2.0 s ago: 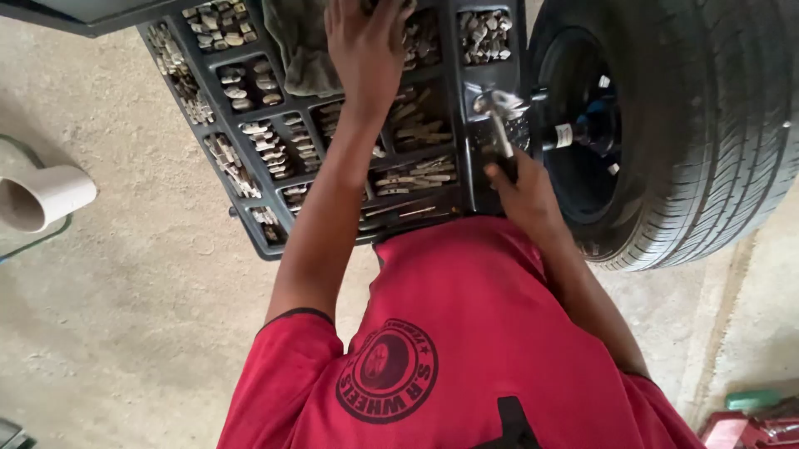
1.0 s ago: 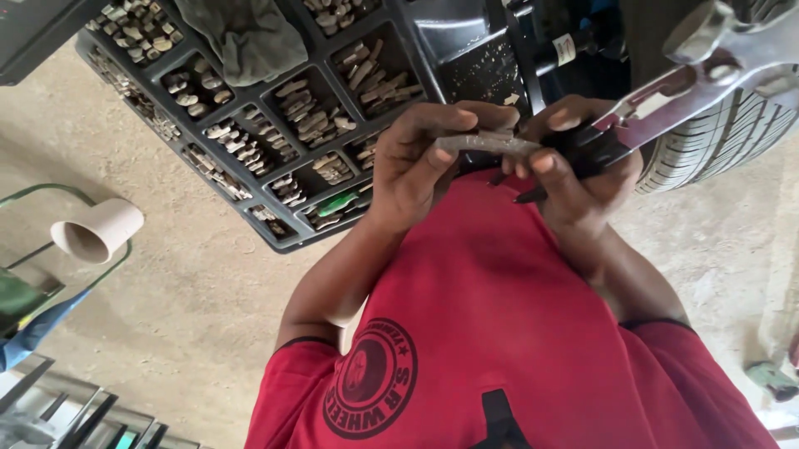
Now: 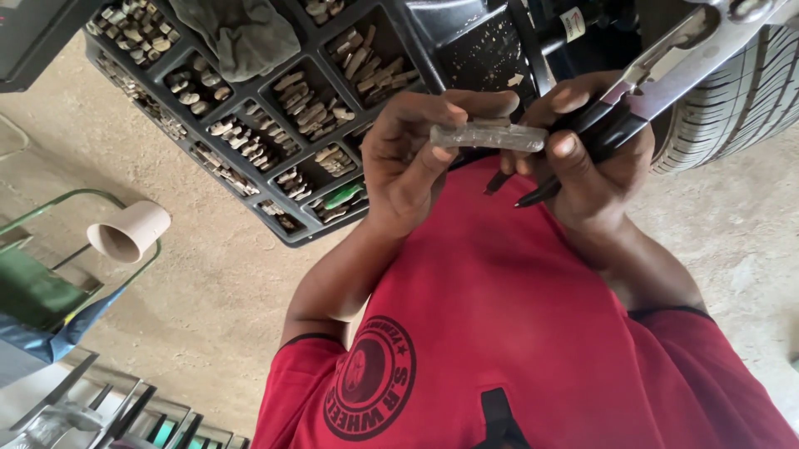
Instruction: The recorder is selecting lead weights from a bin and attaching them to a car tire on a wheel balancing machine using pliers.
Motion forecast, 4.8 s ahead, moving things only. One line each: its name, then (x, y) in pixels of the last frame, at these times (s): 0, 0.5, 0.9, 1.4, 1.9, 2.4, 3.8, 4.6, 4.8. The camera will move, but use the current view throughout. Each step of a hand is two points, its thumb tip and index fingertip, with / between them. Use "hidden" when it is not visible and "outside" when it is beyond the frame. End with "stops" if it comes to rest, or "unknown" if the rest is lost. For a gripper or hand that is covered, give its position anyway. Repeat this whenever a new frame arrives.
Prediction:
wheel weight pliers with black handles: (649, 87) (641, 74) (619, 55) (554, 32) outside outside (588, 7) outside outside
gray lead wheel weight: (488, 136) (494, 132) (474, 109) (433, 88) (435, 52) (447, 51) (450, 54) (435, 50) (412, 20)
long curved lead wheel weight: hidden hidden hidden hidden hidden outside (437, 79) (407, 81) (400, 91)
left hand: (441, 142)/(456, 119) (450, 142)/(462, 119) (447, 124)/(462, 94) (417, 72)/(450, 62) outside (294, 10)/outside (362, 85)/(380, 74) (353, 81)/(385, 79) (350, 87)/(384, 81)
right hand: (563, 137)/(566, 108) (556, 137)/(563, 92) (523, 119)/(545, 83) (482, 93)/(494, 67) (491, 60)/(501, 43) (503, 61)/(513, 42) (510, 70)/(524, 48) (485, 60)/(498, 36) (463, 23)/(478, 1)

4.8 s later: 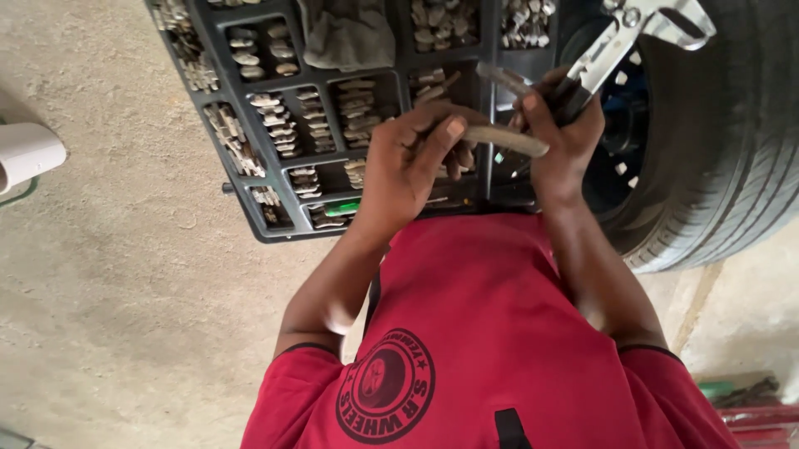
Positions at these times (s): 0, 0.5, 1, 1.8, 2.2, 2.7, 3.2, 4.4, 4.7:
wheel weight pliers with black handles: (599, 60) outside outside (603, 74) (614, 125) (762, 235) outside outside outside
gray lead wheel weight: (504, 79) outside outside outside hidden hidden hidden hidden hidden
long curved lead wheel weight: (499, 137) (437, 157) hidden hidden hidden hidden hidden hidden hidden
slim clip-on lead wheel weight: hidden hidden hidden hidden (492, 166) (581, 219) (655, 279) (678, 322) (673, 321)
left hand: (460, 120)/(482, 123) (418, 113)/(440, 129) (389, 7)/outside (391, 57)/(400, 66) (503, 156)/(514, 154) (570, 230)/(603, 186) (639, 291)/(701, 263) (665, 322)/(731, 322) (651, 310)/(724, 316)
right hand: (529, 93)/(546, 80) outside outside (547, 109)/(556, 97) (535, 161)/(560, 139) (636, 223)/(678, 222) (725, 274)/(729, 254) (741, 311)/(737, 283) (740, 322)/(742, 288)

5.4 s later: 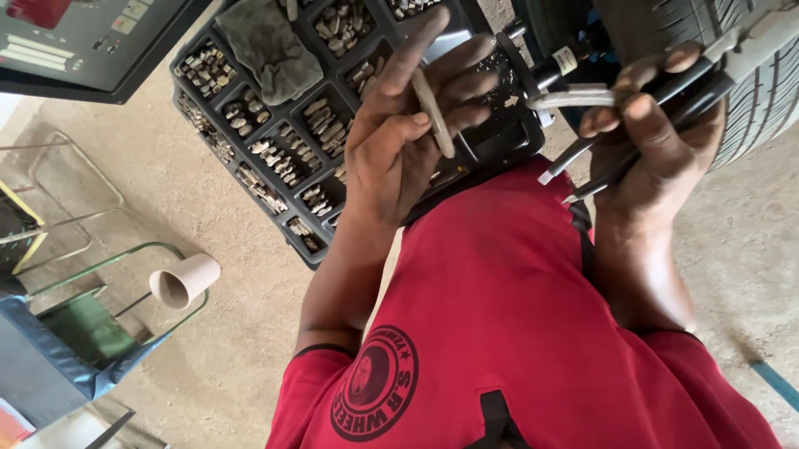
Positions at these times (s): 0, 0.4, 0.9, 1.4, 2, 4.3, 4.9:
wheel weight pliers with black handles: (730, 60) (752, 66) (742, 62) (739, 52) (664, 59) outside outside
long curved lead wheel weight: (432, 112) (463, 114) (467, 46) (471, 59) (413, 109) hidden hidden
slim clip-on lead wheel weight: (574, 99) (593, 99) (587, 94) (581, 90) (524, 107) hidden hidden
left hand: (425, 112)/(427, 10) (467, 107)/(509, 21) (416, 53)/(427, 36) (421, 69)/(423, 55) (447, 106)/(447, 89) outside (290, 17)/(286, 25)
right hand: (635, 102)/(662, 77) (654, 103)/(682, 81) (644, 96)/(673, 76) (640, 90)/(666, 71) (573, 104)/(602, 79) outside outside

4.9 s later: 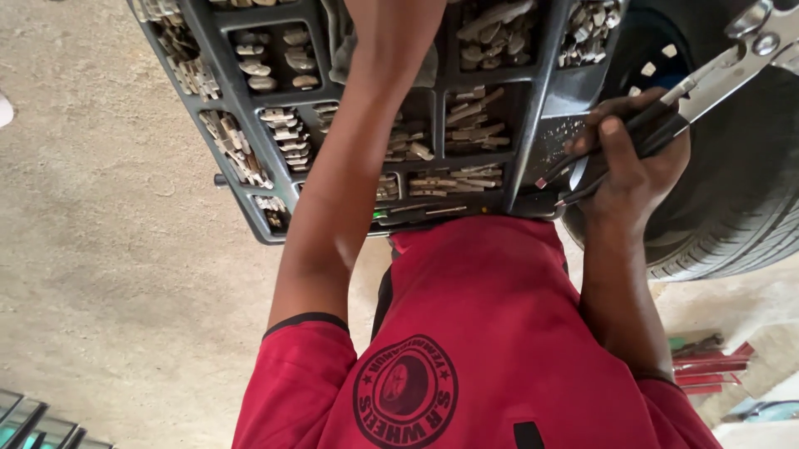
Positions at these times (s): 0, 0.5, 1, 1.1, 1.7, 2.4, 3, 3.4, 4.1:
wheel weight pliers with black handles: (705, 87) (724, 99) (727, 104) (723, 109) (727, 113) outside outside outside outside
long curved lead wheel weight: hidden hidden hidden hidden hidden (675, 214) outside outside outside
curved gray lead wheel weight: hidden hidden hidden hidden (516, 54) (713, 220) (785, 317) (788, 319) (798, 309)
left hand: (432, 2)/(421, 10) (410, 30)/(398, 40) unknown
right hand: (608, 122)/(633, 107) (622, 127)/(648, 115) (626, 130)/(656, 118) (623, 132)/(654, 121) (630, 139)/(657, 124) (676, 221)/(740, 204) (798, 317)/outside (798, 313)/outside outside

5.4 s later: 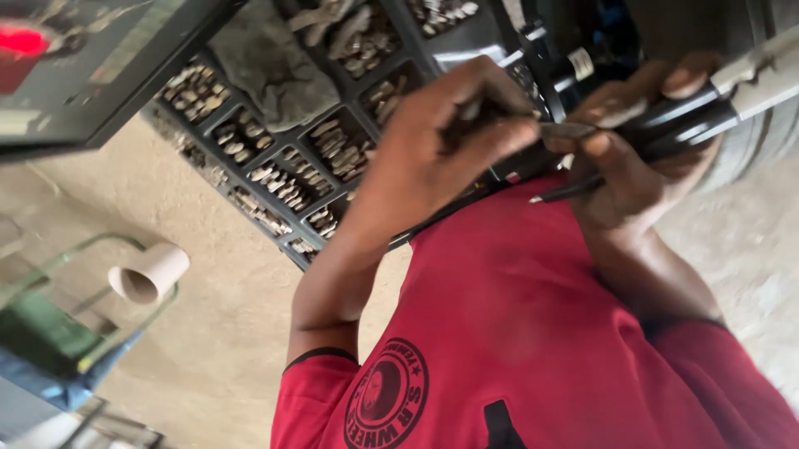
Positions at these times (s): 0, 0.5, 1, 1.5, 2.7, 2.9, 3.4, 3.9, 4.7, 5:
wheel weight pliers with black handles: (743, 85) (627, 54) (616, 20) (622, 33) (616, 41) (617, 37) (624, 42) (586, 38) (597, 38) (596, 42)
curved gray lead wheel weight: (564, 130) (414, 84) hidden hidden hidden hidden hidden hidden hidden hidden
left hand: (528, 125)/(519, 109) (414, 89)/(401, 76) (296, 1)/(290, 5) outside (321, 40)/(282, 3) (317, 11)/outside outside/(325, 10) (333, 46)/(316, 33) outside unknown
right hand: (588, 133)/(667, 86) (534, 112)/(567, 73) (528, 93)/(551, 58) (531, 98)/(557, 63) (528, 102)/(555, 71) (532, 101)/(558, 69) (536, 98)/(566, 68) (506, 101)/(529, 67) (512, 102)/(537, 71) (511, 105)/(536, 72)

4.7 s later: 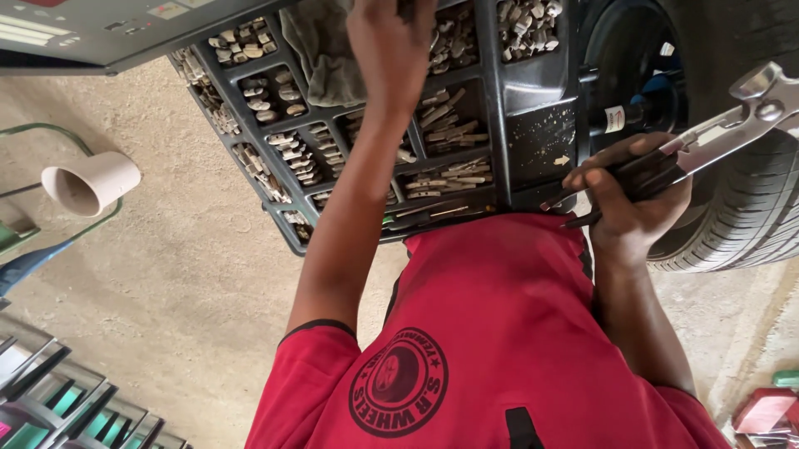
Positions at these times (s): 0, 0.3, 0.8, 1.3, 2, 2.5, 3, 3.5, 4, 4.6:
wheel weight pliers with black handles: (705, 142) (703, 146) (724, 158) (746, 266) outside outside outside (794, 32) outside outside
curved gray lead wheel weight: hidden hidden (432, 139) (589, 258) outside outside hidden hidden hidden hidden
car wheel with black tire: (699, 112) (699, 112) (699, 112) (699, 112) (699, 112) (699, 112) outside outside (643, 18) (619, 31)
right hand: (593, 169)/(632, 150) (591, 171)/(630, 151) (611, 177)/(652, 163) (616, 274)/(669, 272) outside outside outside outside outside outside

